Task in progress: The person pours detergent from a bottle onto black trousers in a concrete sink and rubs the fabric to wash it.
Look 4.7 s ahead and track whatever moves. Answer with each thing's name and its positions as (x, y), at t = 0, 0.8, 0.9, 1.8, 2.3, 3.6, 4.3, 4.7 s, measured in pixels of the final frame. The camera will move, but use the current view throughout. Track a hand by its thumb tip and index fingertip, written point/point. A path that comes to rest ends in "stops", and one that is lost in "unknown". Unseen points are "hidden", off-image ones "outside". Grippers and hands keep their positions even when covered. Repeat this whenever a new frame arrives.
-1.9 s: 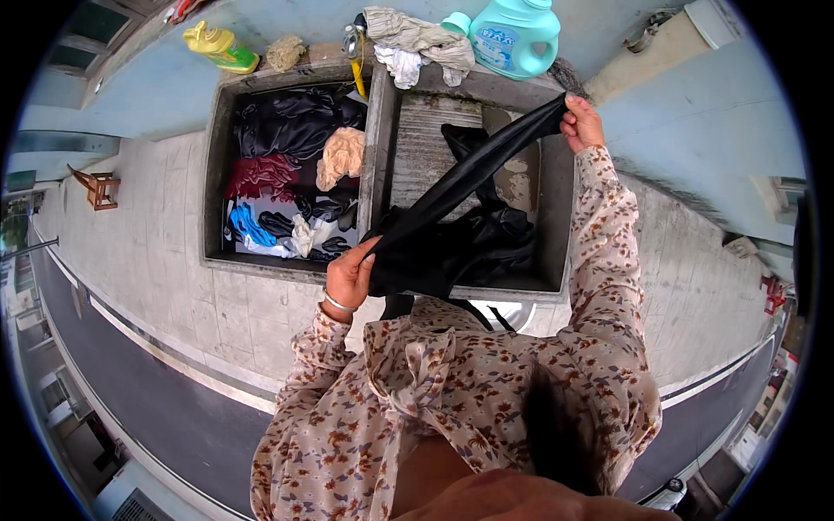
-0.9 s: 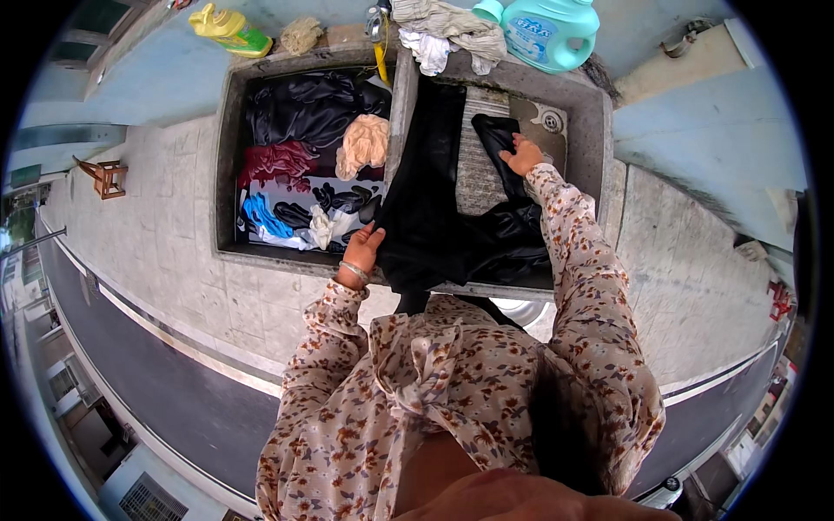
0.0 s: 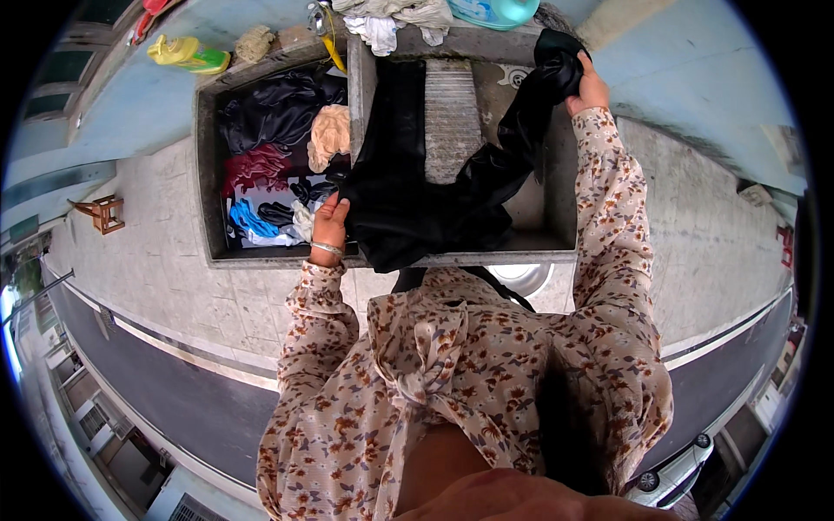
left hand: (347, 199)/(352, 187) (492, 213)/(489, 178) (488, 204)/(485, 174) (418, 231)/(422, 218) (382, 223)/(373, 231) (390, 273)/(379, 270) (366, 245)/(364, 235) (366, 208)/(371, 195)
right hand: (578, 52)/(570, 52) (705, 83)/(695, 68) (707, 87)/(696, 69) (614, 53)/(594, 40) (502, 99)/(490, 96) (464, 100)/(465, 81) (533, 74)/(534, 74) (615, 81)/(620, 91)

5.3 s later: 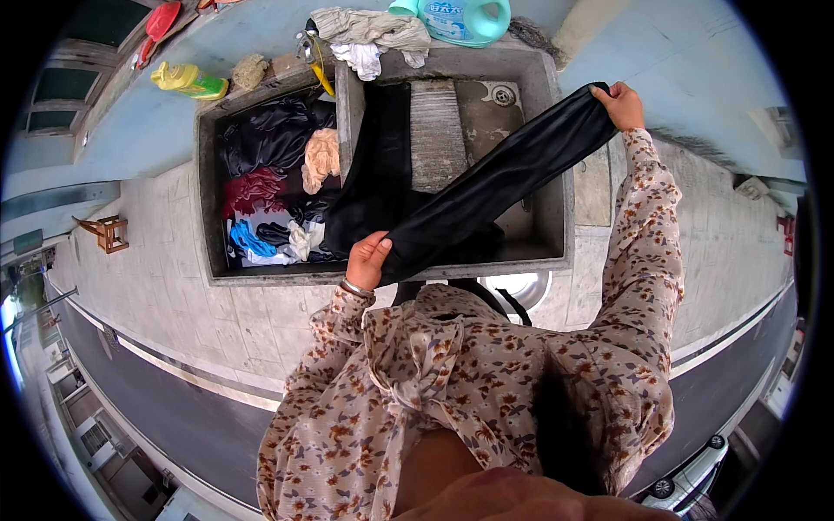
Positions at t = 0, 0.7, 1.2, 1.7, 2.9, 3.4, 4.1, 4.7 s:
black trousers: (424, 215) (416, 190) (420, 187) (432, 185) (413, 193) (404, 189) (400, 198) (417, 207)
left hand: (387, 239)/(395, 234) (375, 233)/(380, 226) (385, 209)/(392, 203) (402, 167)/(382, 154) (336, 172)/(343, 156) (410, 281)/(402, 237) (403, 264)/(397, 247) (395, 266)/(389, 238)
right hand: (591, 86)/(613, 99) (451, 173)/(459, 184) (475, 137)/(473, 127) (466, 177)/(481, 163) (477, 220)/(486, 211) (442, 254)/(435, 216) (424, 204)/(423, 186) (445, 227)/(454, 220)

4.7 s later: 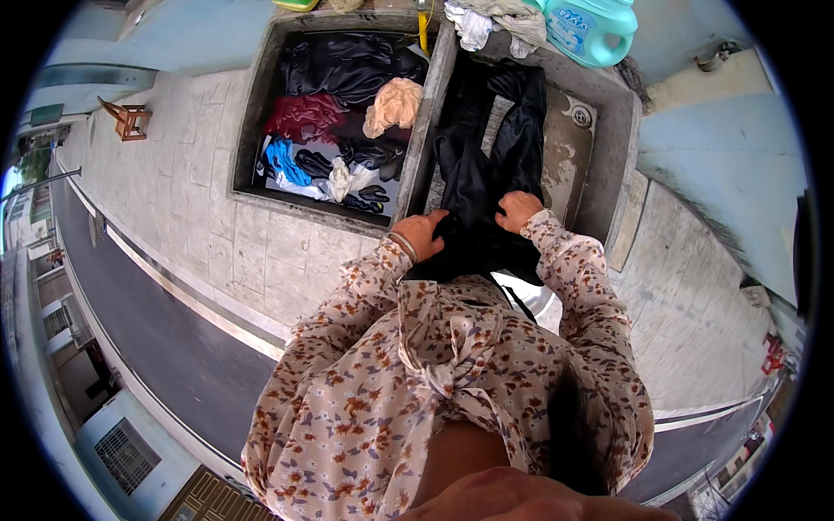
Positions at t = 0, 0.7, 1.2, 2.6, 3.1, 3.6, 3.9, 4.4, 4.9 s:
black trousers: (480, 185) (467, 189) (463, 195) (471, 186) (469, 180) (470, 182) (478, 183) (472, 200) (475, 194)
left hand: (438, 237)/(441, 206) (459, 211)/(443, 202) (451, 201)/(448, 191) (431, 221)/(427, 210) (437, 210)/(423, 185) (430, 225)/(411, 192) (432, 230)/(420, 199) (419, 233)/(417, 218) (419, 217)/(414, 213)
right hand: (498, 215)/(509, 211) (530, 177)/(524, 170) (511, 187)/(513, 191) (504, 95)/(512, 96) (481, 171)/(480, 150) (478, 205)/(476, 175) (479, 223)/(478, 188) (476, 228)/(462, 209) (480, 218)/(469, 213)

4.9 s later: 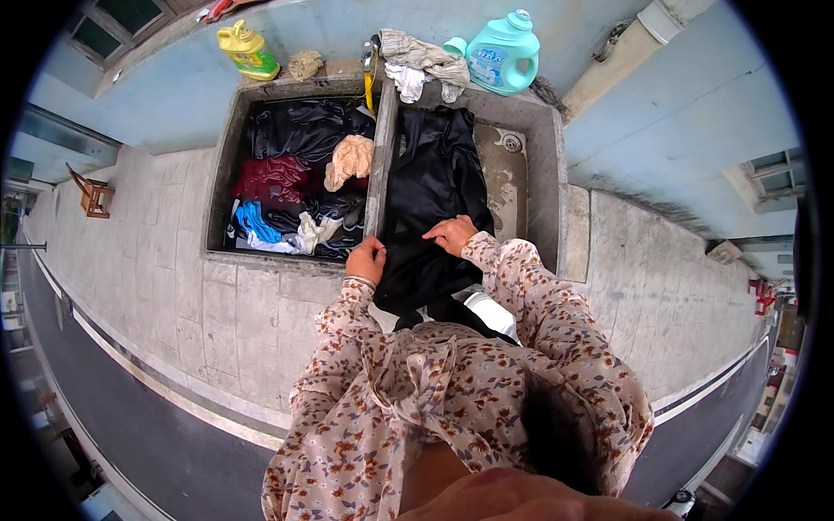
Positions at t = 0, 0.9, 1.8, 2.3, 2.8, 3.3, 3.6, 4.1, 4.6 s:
turquoise detergent bottle: (503, 55) (503, 55) (514, 147) (514, 182) (508, 187) (501, 202) (498, 222) (503, 227) (488, 165)
left hand: (382, 250)/(377, 248) (415, 290)/(391, 256) (425, 287)/(399, 251) (419, 298)/(399, 257) (421, 300)/(400, 259) unknown
right hand: (438, 241)/(428, 239) (523, 65)/(538, 58) (517, 119)/(523, 121) (516, 168)/(528, 158) (509, 173)/(514, 156) (505, 197)/(507, 177) (504, 213)/(502, 191) (505, 215)/(505, 195) (489, 154)/(500, 143)

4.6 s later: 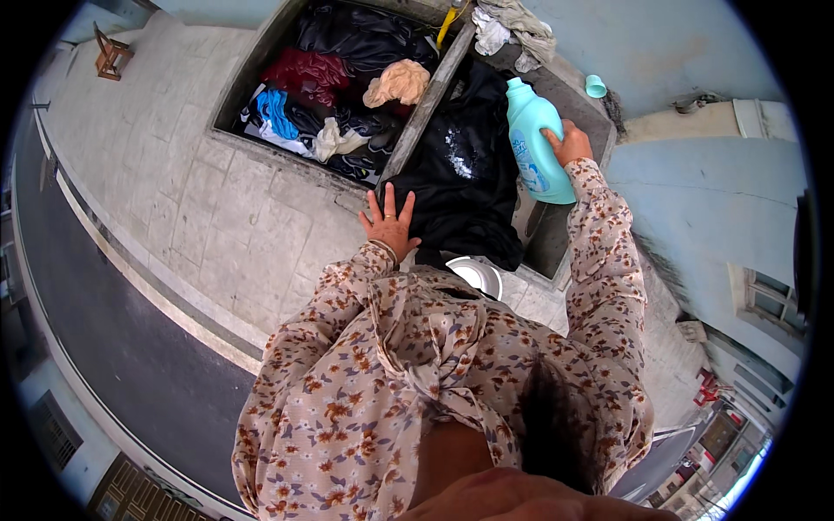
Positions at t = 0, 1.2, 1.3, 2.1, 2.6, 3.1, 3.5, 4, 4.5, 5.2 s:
turquoise detergent bottle: (538, 143) (548, 202) (548, 199) (555, 186) (555, 181) (553, 183) (553, 199) (563, 174) (564, 157) (567, 160)
left hand: (415, 243)/(413, 193) (453, 249)/(473, 218) (454, 248)/(472, 217) (475, 233)/(482, 224) (485, 244)/(494, 224) (488, 240)/(500, 239) (483, 268)/(496, 270) (470, 288)/(482, 284) (504, 229)/(520, 214) (495, 247)/(504, 244)
right hand: (543, 134)/(558, 129) (557, 190)/(568, 183) (557, 188)/(568, 181) (567, 169)/(576, 162) (562, 172)/(574, 163) (562, 170)/(573, 157) (561, 181)/(570, 168) (570, 159)/(583, 154) (571, 143)/(583, 137) (574, 152)/(587, 143)

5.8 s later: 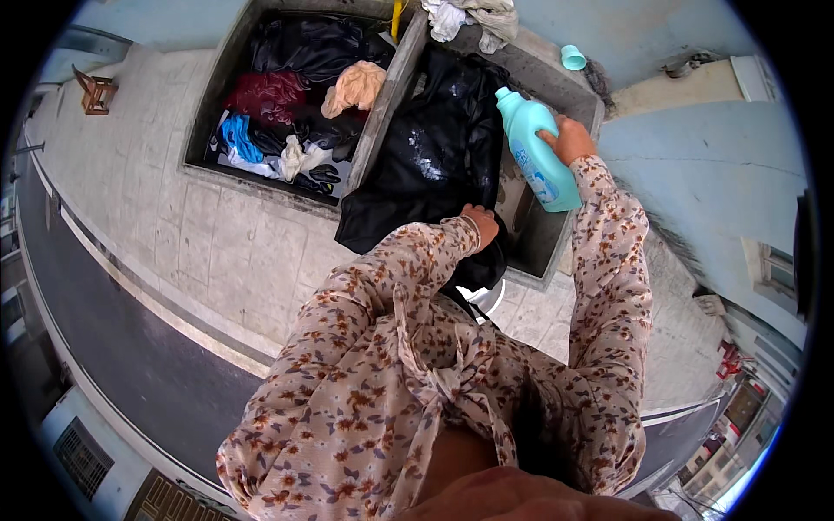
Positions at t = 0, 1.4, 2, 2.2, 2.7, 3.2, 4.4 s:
turquoise detergent bottle: (538, 151) (531, 228) (523, 184) (513, 147) (509, 140) (530, 112) (592, 27)
left hand: (474, 238)/(483, 232) (443, 269)/(471, 249) (445, 271)/(466, 252) (429, 263)/(448, 243) (389, 254)/(402, 228) (388, 251)/(395, 216) (394, 263)/(401, 231)
right hand: (541, 137)/(554, 126) (539, 220)/(544, 206) (531, 171)/(540, 152) (516, 132)/(526, 116) (510, 128)/(518, 114) (552, 115)/(560, 108) (607, 60)/(636, 59)

